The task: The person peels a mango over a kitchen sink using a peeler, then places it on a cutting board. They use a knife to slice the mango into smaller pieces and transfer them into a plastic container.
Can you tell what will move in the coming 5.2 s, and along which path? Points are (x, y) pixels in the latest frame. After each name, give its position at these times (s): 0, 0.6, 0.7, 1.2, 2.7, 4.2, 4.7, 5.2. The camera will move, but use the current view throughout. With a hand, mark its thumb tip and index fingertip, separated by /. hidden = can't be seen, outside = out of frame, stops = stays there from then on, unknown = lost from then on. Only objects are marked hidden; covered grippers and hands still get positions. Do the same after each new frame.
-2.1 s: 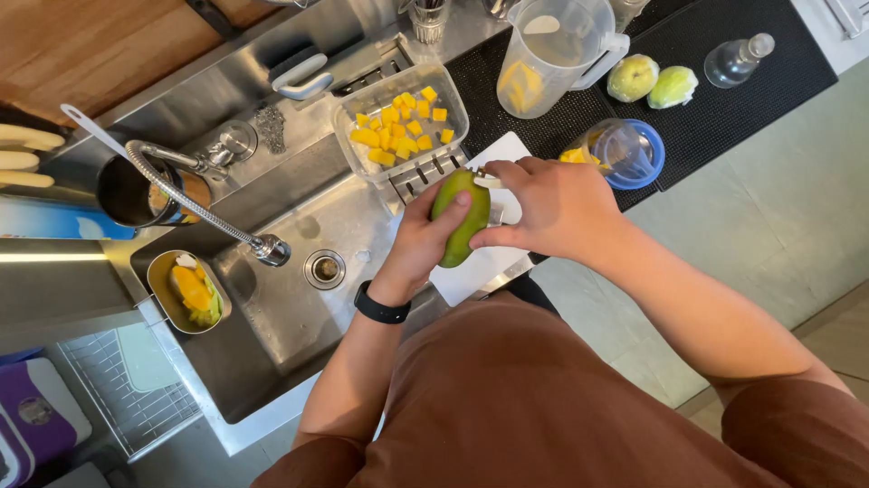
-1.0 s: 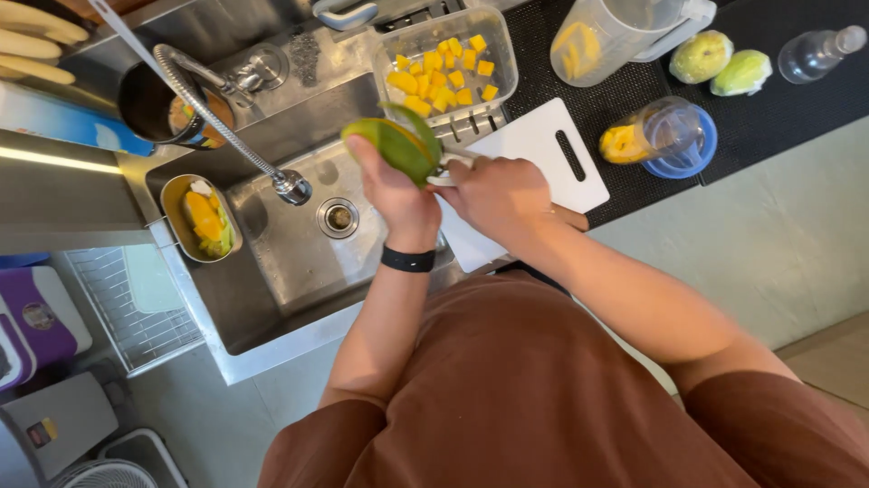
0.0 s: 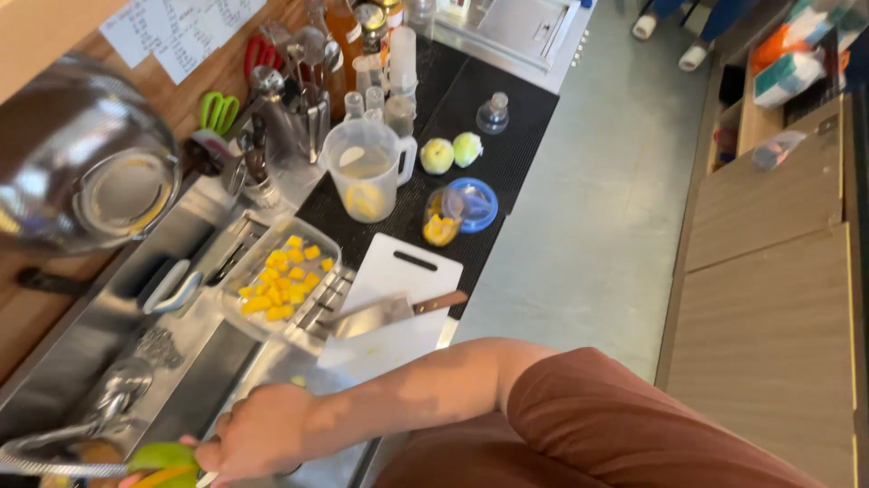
mango: (163, 466) outside outside outside outside outside outside outside
white peeler with pale green handle: (208, 479) outside outside outside outside outside outside outside
left hand: (229, 481)/outside outside outside outside outside outside outside outside
right hand: (221, 487)/(216, 453) outside outside outside outside outside outside outside

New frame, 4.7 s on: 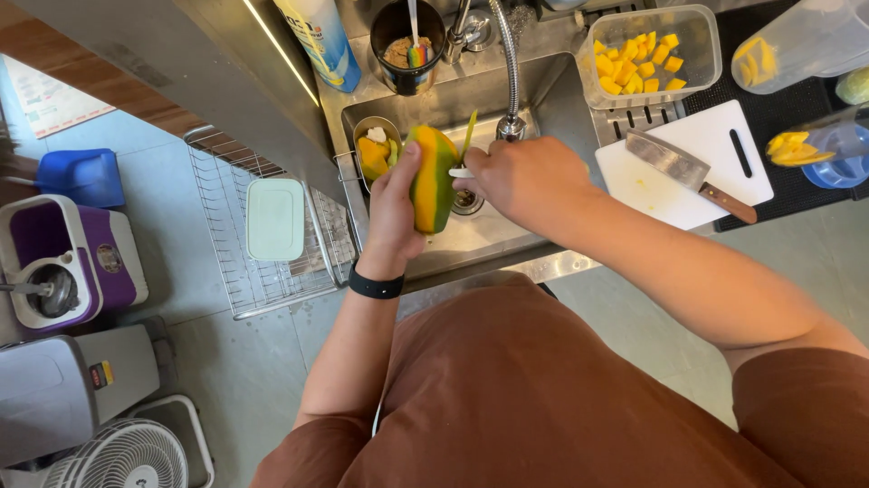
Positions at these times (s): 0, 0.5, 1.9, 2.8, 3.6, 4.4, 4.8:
mango: (432, 179) (358, 160) (375, 165) (379, 185) (377, 175) (382, 167) (360, 147)
white peeler with pale green handle: (463, 174) (396, 182) (395, 173) (384, 160) (420, 158) (398, 162) (390, 175)
left hand: (424, 139)/(437, 160) (322, 132)/(356, 145) (347, 144)/(366, 153) (362, 155)/(370, 157) (342, 156)/(379, 155) (357, 131)/(384, 142) (323, 127)/(360, 140)
right hand: (466, 188)/(489, 168) (399, 199)/(422, 182) (393, 203)/(420, 173) (398, 229)/(407, 161) (407, 190)/(422, 151) (393, 194)/(424, 165) (402, 183)/(419, 176)

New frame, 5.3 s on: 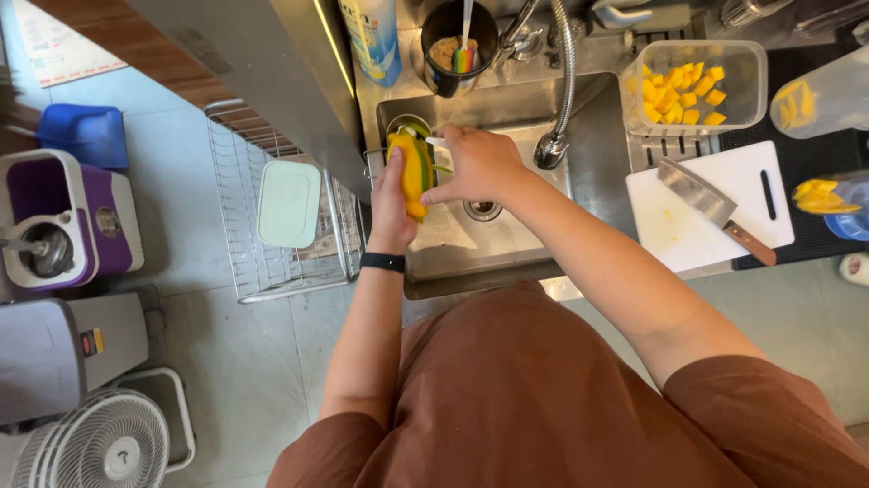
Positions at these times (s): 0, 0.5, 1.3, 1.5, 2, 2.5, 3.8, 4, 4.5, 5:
mango: (411, 172) (410, 167) (383, 163) (394, 179) (385, 169) (397, 200) (410, 193) (401, 176) stops
white peeler with pale green handle: (437, 142) (428, 159) (427, 183) (435, 169) (417, 198) (432, 171) (426, 187) (422, 204) (446, 151) (425, 175)
left hand: (399, 142)/(410, 154) (403, 134)/(403, 157) (356, 133)/(376, 151) (372, 149)/(395, 160) (379, 144)/(386, 162) (380, 172)/(402, 177) (402, 159)/(416, 179) (378, 149)/(398, 160) (382, 153)/(412, 157) (395, 147)/(407, 169)
right hand: (422, 207)/(445, 141) (432, 188)/(449, 158) (423, 188)/(443, 194) (417, 216)/(434, 164) (419, 207)/(438, 198) (419, 224)/(431, 163) (421, 206)/(452, 187) (421, 240)/(446, 208) (428, 214)/(454, 148) (424, 206)/(452, 179)

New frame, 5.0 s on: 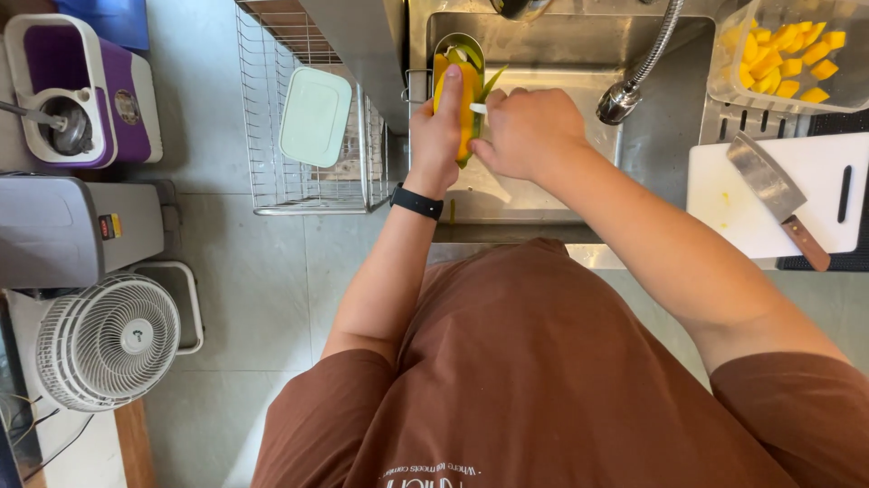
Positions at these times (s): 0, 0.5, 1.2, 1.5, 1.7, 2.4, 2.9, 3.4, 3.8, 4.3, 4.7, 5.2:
mango: (458, 111) (432, 91) (453, 100) (478, 101) (476, 104) (471, 115) (466, 124) (453, 132) (447, 114) (423, 99) (449, 133) (446, 116)
white peeler with pale green handle: (479, 108) (468, 190) (470, 127) (466, 119) (462, 113) (453, 96) (523, 85) (486, 88) (468, 116) (484, 119) (473, 89) (466, 113)
left hand: (455, 68)/(462, 98) (413, 59)/(433, 67) (448, 61)/(449, 84) (444, 70)/(480, 77) (596, 60)/(626, 85) (635, 71)/(651, 97) (462, 77)/(480, 95) (462, 89)/(460, 111) (446, 61)/(451, 100) (398, 62)/(419, 79) (446, 91)/(463, 103) (441, 67)/(448, 102)
right hand: (471, 144)/(507, 118) (499, 200)/(487, 177) (458, 178)/(496, 130) (476, 139)/(485, 146) (411, 113)/(399, 108) (442, 134)/(452, 109) (489, 167)/(516, 70) (462, 171)/(508, 96) (448, 171)/(495, 124) (468, 129)/(502, 133) (455, 177)/(498, 102) (447, 166)/(493, 125)

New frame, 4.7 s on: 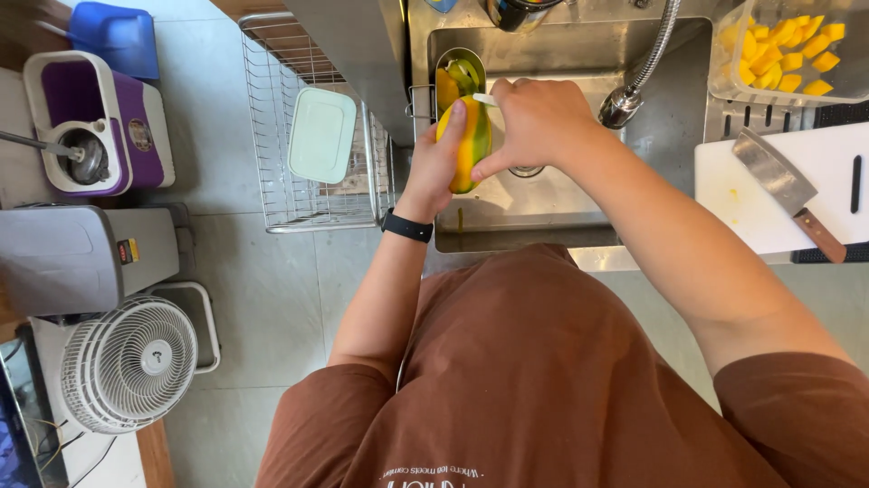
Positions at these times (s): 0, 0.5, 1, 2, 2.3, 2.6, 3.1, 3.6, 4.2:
mango: (464, 144) (461, 127) (429, 111) (437, 119) (422, 121) (447, 167) (463, 168) (455, 151) (414, 125)
white peeler with pale green handle: (486, 100) (480, 123) (475, 151) (469, 141) (486, 133) (486, 121) (479, 132) (472, 154) (475, 156)
left hand: (460, 104)/(476, 114) (455, 82)/(462, 114) (397, 80)/(419, 102) (398, 102)/(429, 121) (380, 94)/(412, 101) (410, 131)/(462, 135) (454, 134)/(475, 153) (435, 114)/(461, 111) (391, 100)/(411, 103)
right hand: (472, 185)/(509, 111) (464, 175)/(506, 133) (469, 151)/(500, 162) (497, 151)/(497, 142) (478, 152)/(502, 142) (467, 185)/(484, 114) (467, 201)/(508, 136) (461, 203)/(500, 157) (462, 165)/(498, 165)

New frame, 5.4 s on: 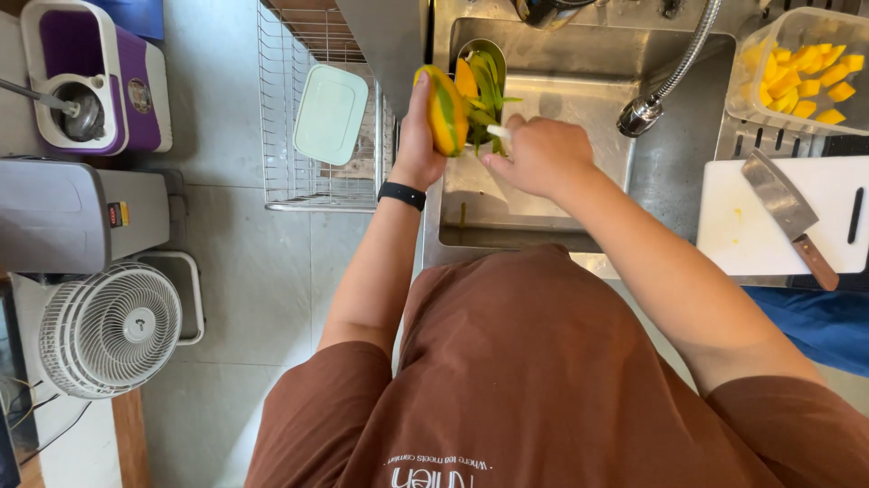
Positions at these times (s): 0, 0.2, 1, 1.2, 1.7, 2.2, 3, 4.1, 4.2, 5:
mango: (443, 111) (469, 138) (471, 136) (463, 123) (471, 133) (435, 111) (443, 105) (583, 245) (638, 241) (832, 212)
white peeler with pale green handle: (500, 133) (496, 96) (483, 133) (483, 150) (493, 105) (478, 165) (485, 141) (725, 216) (794, 216) outside
left hand: (425, 76)/(452, 77) (448, 96)/(479, 112) (475, 93)/(474, 105) (454, 84)/(461, 104) (457, 86)/(472, 105) (400, 84)/(429, 88) (426, 75)/(425, 88) (551, 230)/(563, 215) (610, 224)/(626, 200) (812, 179)/(867, 145)
right hand: (482, 159)/(518, 144) (474, 171)/(512, 95) (482, 193)/(514, 136) (511, 157)/(513, 156) (477, 183)/(515, 109) (473, 169)/(503, 178) (514, 153)/(507, 149) (721, 236)/(701, 203) (781, 231)/(783, 201) (836, 267)/(833, 244)

